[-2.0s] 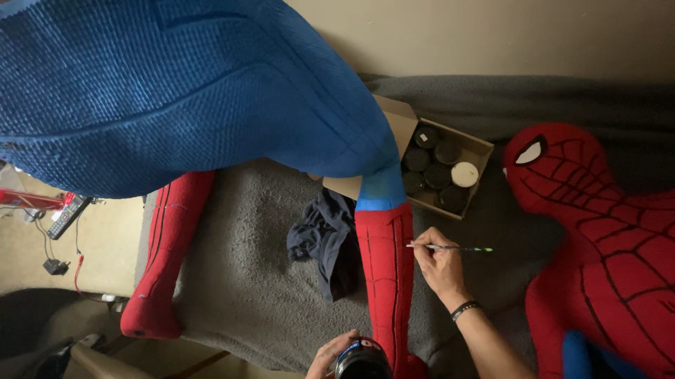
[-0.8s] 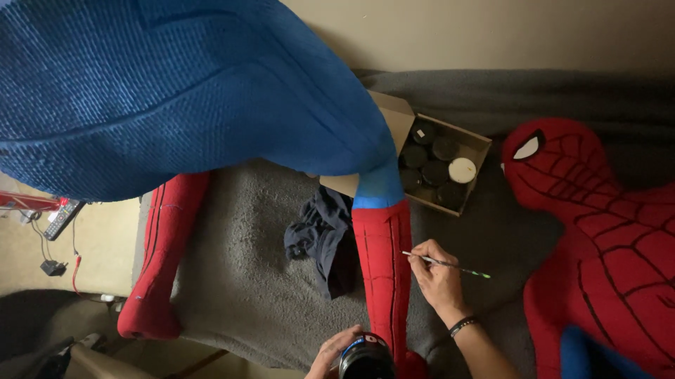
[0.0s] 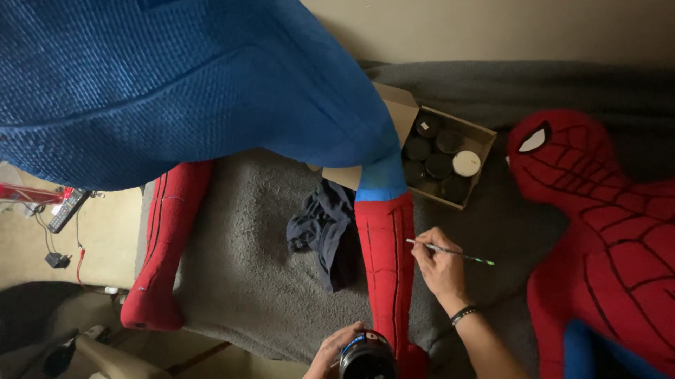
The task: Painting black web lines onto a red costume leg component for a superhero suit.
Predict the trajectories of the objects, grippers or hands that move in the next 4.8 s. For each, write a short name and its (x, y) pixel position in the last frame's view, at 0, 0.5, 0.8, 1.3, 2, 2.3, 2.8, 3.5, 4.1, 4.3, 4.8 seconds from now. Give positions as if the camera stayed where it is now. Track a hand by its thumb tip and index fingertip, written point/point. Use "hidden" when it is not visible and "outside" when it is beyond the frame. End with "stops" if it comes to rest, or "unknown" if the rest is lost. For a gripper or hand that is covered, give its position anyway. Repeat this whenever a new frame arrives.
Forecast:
thin paintbrush with green end: (450, 252) (450, 275) (449, 288) (546, 349) outside outside outside (452, 297) (450, 299) (449, 305) (449, 324)
open jar of black paint: (367, 357) (369, 358) (371, 360) (379, 373) outside outside outside outside outside outside outside
left hand: (343, 366)/(351, 334) (344, 362)/(351, 331) (346, 365)/(355, 333) outside/(363, 337) outside outside outside outside/(321, 373) outside/(309, 370) outside/(311, 373) outside/(317, 377)
right hand: (417, 241)/(420, 244) (416, 261)/(420, 263) (414, 274)/(418, 278) (490, 323)/(488, 320) outside outside outside (420, 279)/(419, 283) (416, 280)/(418, 283) (415, 285)/(418, 291) (415, 303)/(418, 309)

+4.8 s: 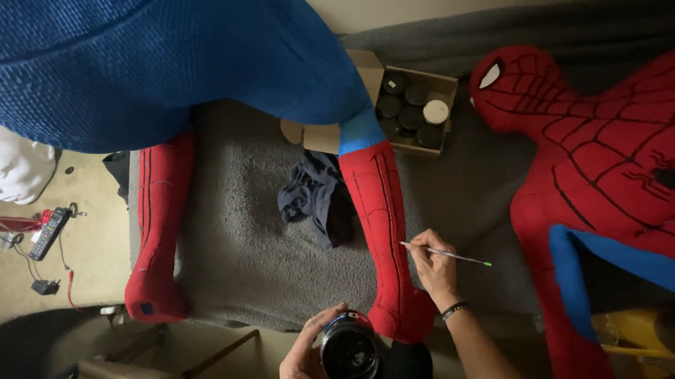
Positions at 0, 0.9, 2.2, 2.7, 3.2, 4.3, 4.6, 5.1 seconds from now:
thin paintbrush with green end: (446, 254) (445, 230) (450, 257) (446, 251) (446, 240) (499, 330) outside outside
open jar of black paint: (349, 345) (347, 343) (352, 349) (353, 350) (354, 347) (364, 377) outside outside
left hand: (293, 366)/(331, 314) (314, 358)/(331, 312) (336, 357)/(336, 315) (347, 357)/(337, 315) (345, 355)/(338, 313) outside/(348, 341) outside/(391, 368) outside
right hand: (413, 242)/(417, 246) (412, 221)/(415, 227) (418, 243)/(418, 251) (416, 238)/(417, 245) (414, 230)/(416, 239) (471, 324)/(471, 325) outside outside

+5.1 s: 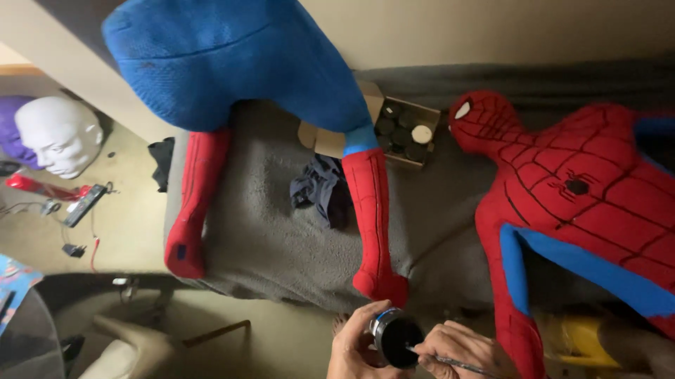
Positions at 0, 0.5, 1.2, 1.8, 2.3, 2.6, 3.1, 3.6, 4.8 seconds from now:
thin paintbrush with green end: (456, 362) (511, 328) (431, 242) (422, 234) (421, 236) (420, 238) (420, 244) (421, 245) (420, 228)
open jar of black paint: (398, 337) (406, 345) (358, 312) (350, 298) (350, 296) (351, 293) stops
left hand: (406, 368)/(388, 304) (421, 372)/(394, 310) (372, 326)/(341, 289) (368, 315)/(338, 276) (367, 313)/(339, 273) (367, 312)/(340, 269) (369, 309)/(341, 268) stops
right hand: (422, 355)/(426, 347) (480, 323)/(464, 324) (403, 231)/(404, 236) (397, 223)/(397, 227) (394, 226)/(398, 230) (393, 230)/(398, 232) (395, 236)/(397, 240) (396, 238)/(400, 245) (394, 217)/(396, 221)

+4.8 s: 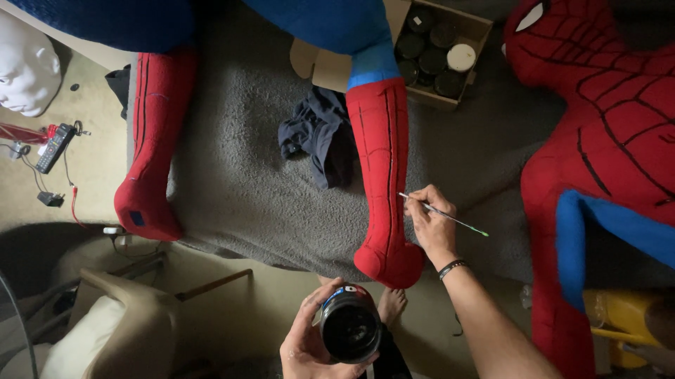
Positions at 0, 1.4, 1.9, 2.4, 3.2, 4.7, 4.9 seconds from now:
thin paintbrush with green end: (444, 214) (519, 333) hidden hidden outside (449, 285) (448, 286)
open jar of black paint: (350, 323) hidden hidden outside outside outside outside
right hand: (410, 197)/(412, 202) (492, 329)/(489, 327) unknown

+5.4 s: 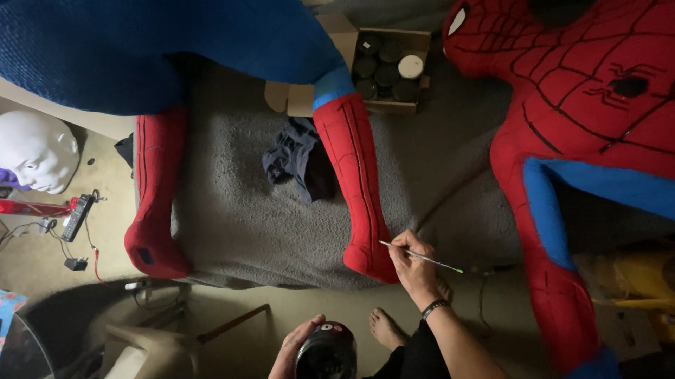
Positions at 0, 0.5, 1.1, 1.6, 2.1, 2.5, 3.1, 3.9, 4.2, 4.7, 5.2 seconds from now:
thin paintbrush with green end: (421, 256) (421, 260) (417, 280) (413, 284) (417, 282) (416, 277) (416, 258) (418, 257) (460, 282) (504, 307) outside
open jar of black paint: (327, 352) (328, 348) (329, 347) (329, 346) (332, 345) (331, 344) (333, 343) (333, 341) (337, 345) (360, 342) (365, 365)
left hand: (314, 358)/(310, 325) (315, 350)/(310, 318) (322, 360)/(311, 317) (320, 360)/(311, 314) (324, 361)/(313, 314) (325, 358)/(314, 312) (327, 355)/(316, 311) (326, 351)/(315, 308) (326, 352)/(319, 316) (351, 346)/(342, 314) outside/(349, 323)
right hand: (394, 243)/(396, 247) (393, 247)/(397, 249) (391, 264)/(396, 266) (388, 269)/(393, 271) (390, 264)/(395, 266) (389, 258)/(395, 259) (389, 243)/(395, 243) (393, 240)/(397, 241) (422, 262)/(423, 263) (478, 305)/(461, 297) outside

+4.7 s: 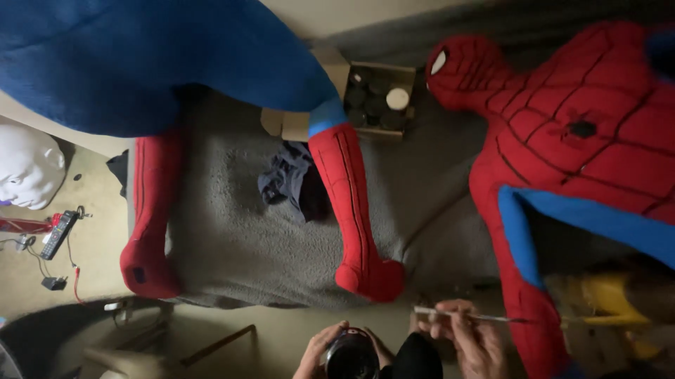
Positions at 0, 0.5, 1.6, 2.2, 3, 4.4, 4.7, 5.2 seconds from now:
thin paintbrush with green end: (485, 318) outside (404, 248) (364, 163) (290, 109) (284, 122) (284, 124) (287, 115)
open jar of black paint: (351, 354) (358, 370) (292, 284) (276, 234) (257, 228) (270, 214) stops
left hand: (343, 358)/(335, 326) outside/(343, 330) (272, 284)/(286, 261) (262, 234)/(267, 222) (263, 243)/(256, 215) (276, 228)/(268, 202) stops
right hand: (462, 316)/(446, 309) outside (366, 277)/(362, 278) (321, 188)/(323, 187) (285, 121)/(293, 125) (282, 132)/(288, 133) (281, 138)/(291, 140) (285, 128)/(292, 130)

